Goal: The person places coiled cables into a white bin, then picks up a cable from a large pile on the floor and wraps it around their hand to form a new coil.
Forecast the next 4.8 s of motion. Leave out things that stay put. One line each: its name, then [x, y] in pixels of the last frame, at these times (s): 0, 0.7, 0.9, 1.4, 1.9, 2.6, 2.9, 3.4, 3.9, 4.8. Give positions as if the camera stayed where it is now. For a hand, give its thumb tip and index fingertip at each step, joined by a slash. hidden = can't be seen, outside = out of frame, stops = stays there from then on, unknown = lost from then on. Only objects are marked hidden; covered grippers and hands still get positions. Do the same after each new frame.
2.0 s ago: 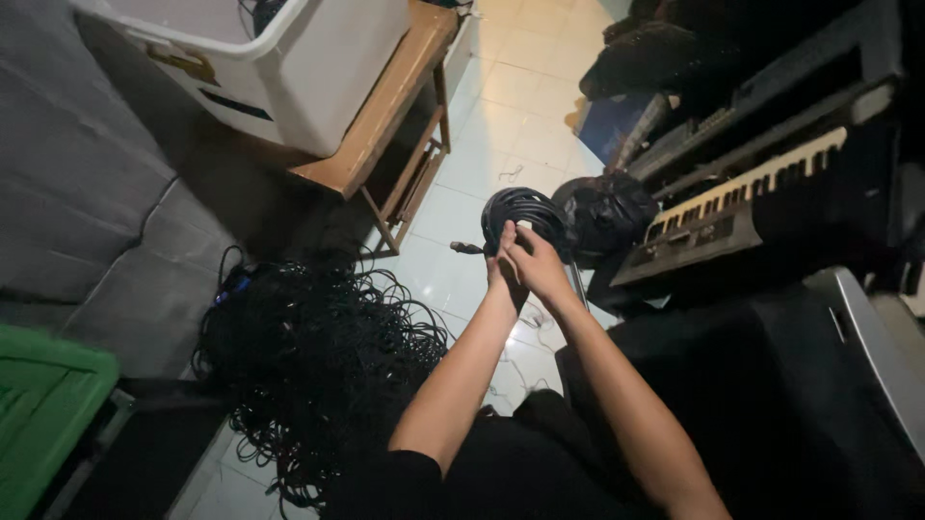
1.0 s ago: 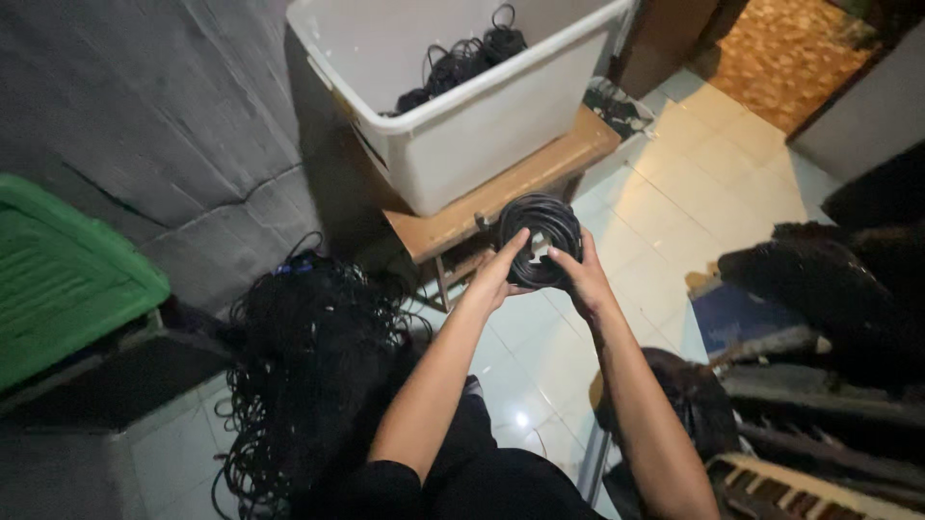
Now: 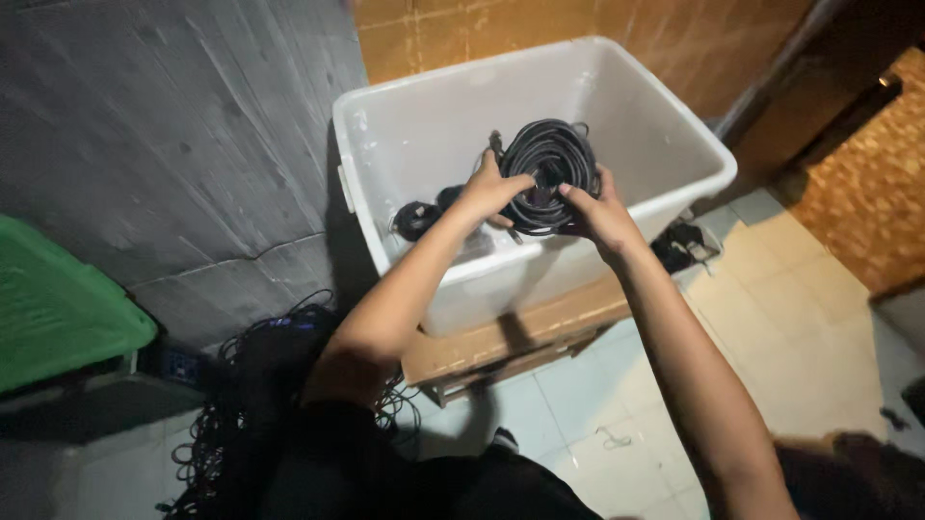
coiled black cable: [546, 176] [484, 157] [473, 162] [466, 190] [464, 202] [466, 194] [458, 193] [458, 193] [458, 193] hidden
left hand: [533, 180]/[498, 155] [476, 153]/[459, 140] [466, 154]/[451, 133] [458, 189]/[436, 180] [462, 209]/[433, 192] [461, 177]/[447, 173] [438, 151]/[416, 146] [307, 168]/[295, 159] [235, 429]/[208, 424] outside
right hand: [567, 189]/[587, 167] [501, 159]/[505, 155] [487, 165]/[492, 160] [480, 190]/[486, 179] [481, 197]/[484, 182] [465, 169]/[469, 160] [436, 145]/[436, 139] [309, 169]/[299, 163] [235, 415]/[216, 421] outside

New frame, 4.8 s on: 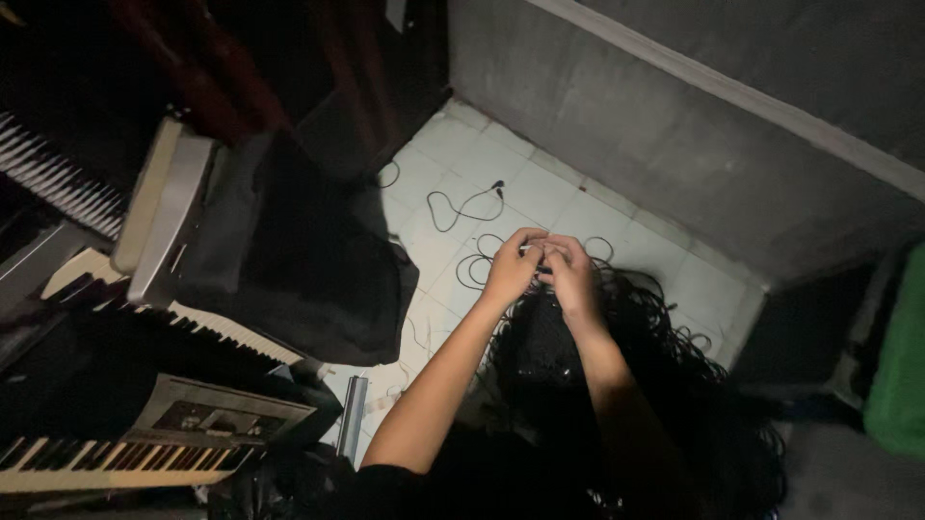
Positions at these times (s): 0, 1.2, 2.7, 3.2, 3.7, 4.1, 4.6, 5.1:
left hand: [538, 245]/[543, 234] [557, 110]/[573, 115] [714, 223]/[717, 236] [605, 234]/[605, 246] [565, 210]/[564, 223] [561, 189]/[557, 200] [539, 195]/[536, 206] [505, 250]/[504, 262]
right hand: [550, 250]/[546, 240] [582, 135]/[573, 127] [720, 205]/[725, 215] [607, 214]/[612, 224] [568, 193]/[568, 206] [558, 181]/[556, 194] [537, 188]/[537, 200] [504, 247]/[501, 259]

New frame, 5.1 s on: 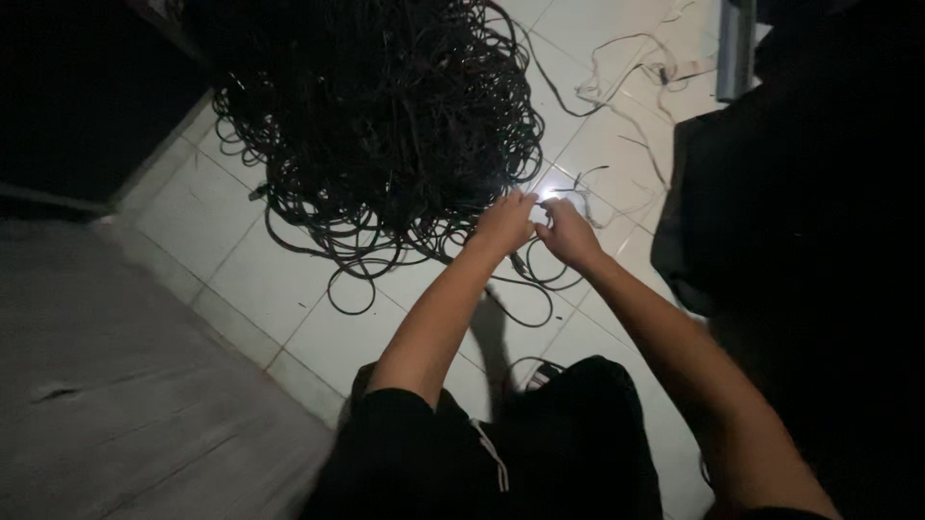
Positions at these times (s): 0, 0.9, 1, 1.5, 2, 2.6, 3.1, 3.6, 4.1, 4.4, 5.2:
long black cable: hidden [515, 264] [515, 264] [516, 263] [512, 245] [618, 39] hidden hidden hidden hidden hidden
left hand: [532, 222]/[535, 198] [509, 253]/[510, 251] [510, 254]/[511, 253] [511, 258]/[511, 254] [511, 220]/[517, 205] [582, 42]/[576, 53] unknown
right hand: [535, 225]/[543, 201] [519, 260]/[523, 259] [520, 261]/[521, 258] [512, 263]/[517, 254] [510, 220]/[519, 222] outside unknown

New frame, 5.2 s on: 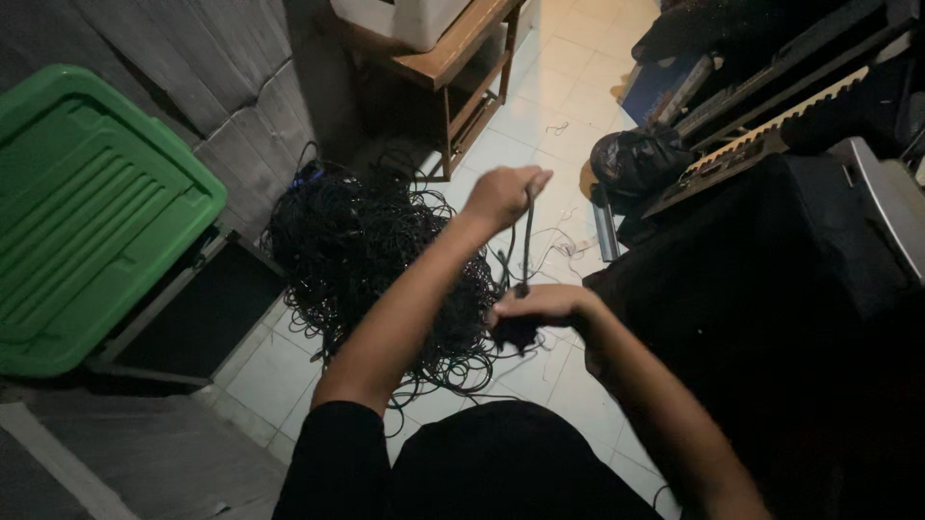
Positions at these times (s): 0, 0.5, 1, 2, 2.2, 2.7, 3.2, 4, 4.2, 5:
long black cable: [516, 321] [584, 202] [618, 214] [615, 212] [621, 209] [557, 318] [597, 286] [583, 278] [558, 323] [650, 207]
left hand: [547, 171]/[537, 190] [563, 236]/[562, 237] [565, 252]/[562, 244] [573, 256]/[560, 255] [562, 252]/[559, 243] [561, 249]/[548, 244] [552, 243]/[546, 239] [530, 223]/[519, 218] [543, 222]/[533, 212] [513, 239]/[511, 248]
right hand: [494, 308]/[493, 331] [569, 182]/[545, 201] [578, 192]/[597, 204] [642, 162]/[591, 175] [584, 191]/[576, 205] [526, 305]/[546, 337] [613, 263]/[576, 297] [553, 254]/[567, 295] [554, 288]/[534, 335] [678, 168]/[640, 169]

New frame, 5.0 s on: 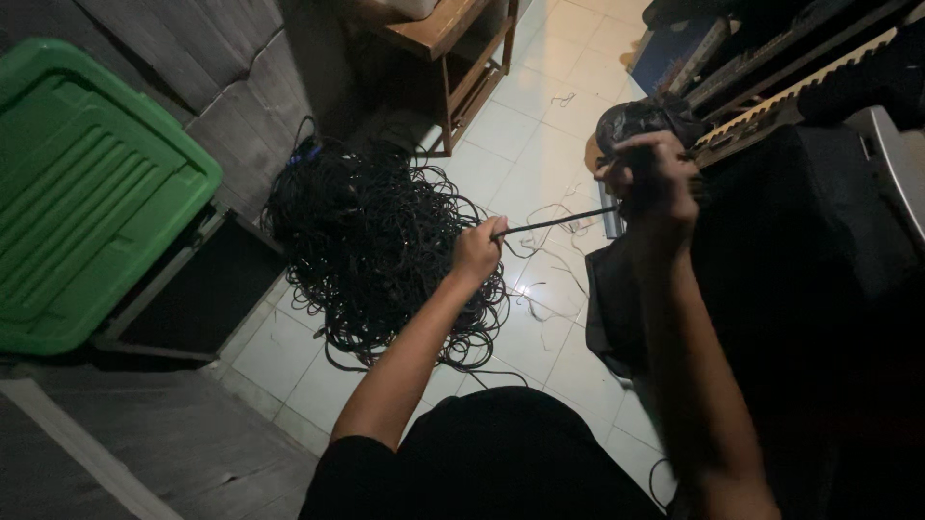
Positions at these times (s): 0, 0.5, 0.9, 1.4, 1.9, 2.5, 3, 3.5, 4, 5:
long black cable: [645, 185] [587, 231] [547, 293] [613, 204] [562, 271] [560, 280] [624, 230] [550, 283] [574, 258] [565, 267]
left hand: [504, 219]/[503, 228] [529, 199]/[518, 216] [548, 203]/[539, 218] [549, 240]/[551, 242] [551, 220]/[542, 218] [552, 241]/[551, 237] [535, 269]/[544, 263] [538, 205]/[536, 206] [557, 245]/[569, 232] [548, 232]/[561, 221]
right hand: [671, 143]/[631, 144] [546, 212]/[554, 233] [563, 244]/[519, 313] [607, 172]/[584, 175] [546, 230]/[538, 279] [539, 280]/[520, 275] [591, 202]/[595, 175] [546, 242]/[517, 296] [617, 210]/[540, 237] [539, 244]/[544, 277]

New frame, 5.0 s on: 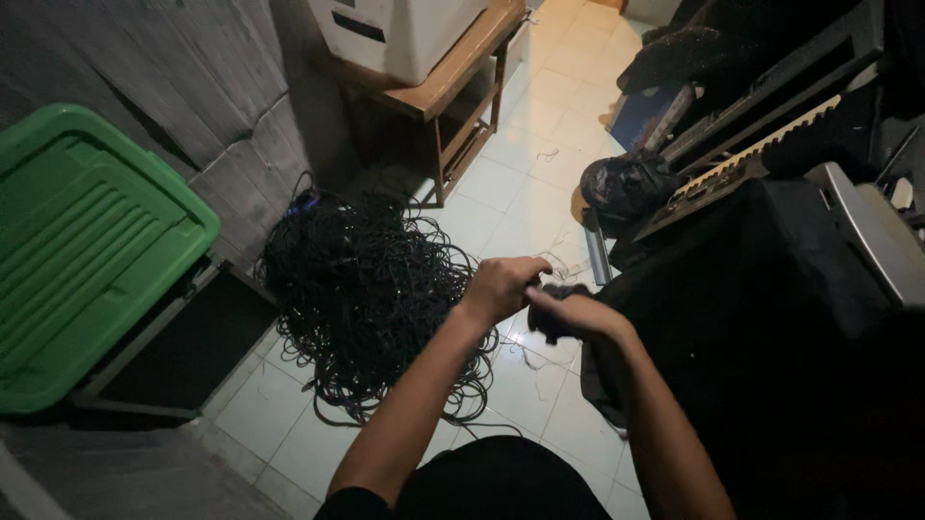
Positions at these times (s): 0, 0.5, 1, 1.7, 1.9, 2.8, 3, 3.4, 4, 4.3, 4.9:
long black cable: [555, 312] [551, 330] [602, 261] [534, 353] [560, 348] [573, 292] [547, 352] [571, 343] [618, 272] [548, 330] [558, 354]
left hand: [537, 278]/[549, 268] [541, 284]/[554, 277] [533, 304]/[549, 296] [530, 253]/[540, 241] [540, 264]/[552, 257] [518, 300]/[522, 279] [500, 255]/[508, 241] [543, 279]/[546, 268] [530, 300]/[535, 282] [522, 278]/[531, 256] [542, 285]/[544, 267]
right hand: [529, 290]/[535, 322] [555, 318]/[534, 351] [563, 237]/[556, 237] [547, 297]/[511, 372] [588, 298]/[535, 369] [530, 281]/[544, 297] [527, 311]/[530, 376] [617, 313]/[532, 374] [582, 248]/[581, 256] [543, 298]/[522, 329] [599, 332]/[514, 378]

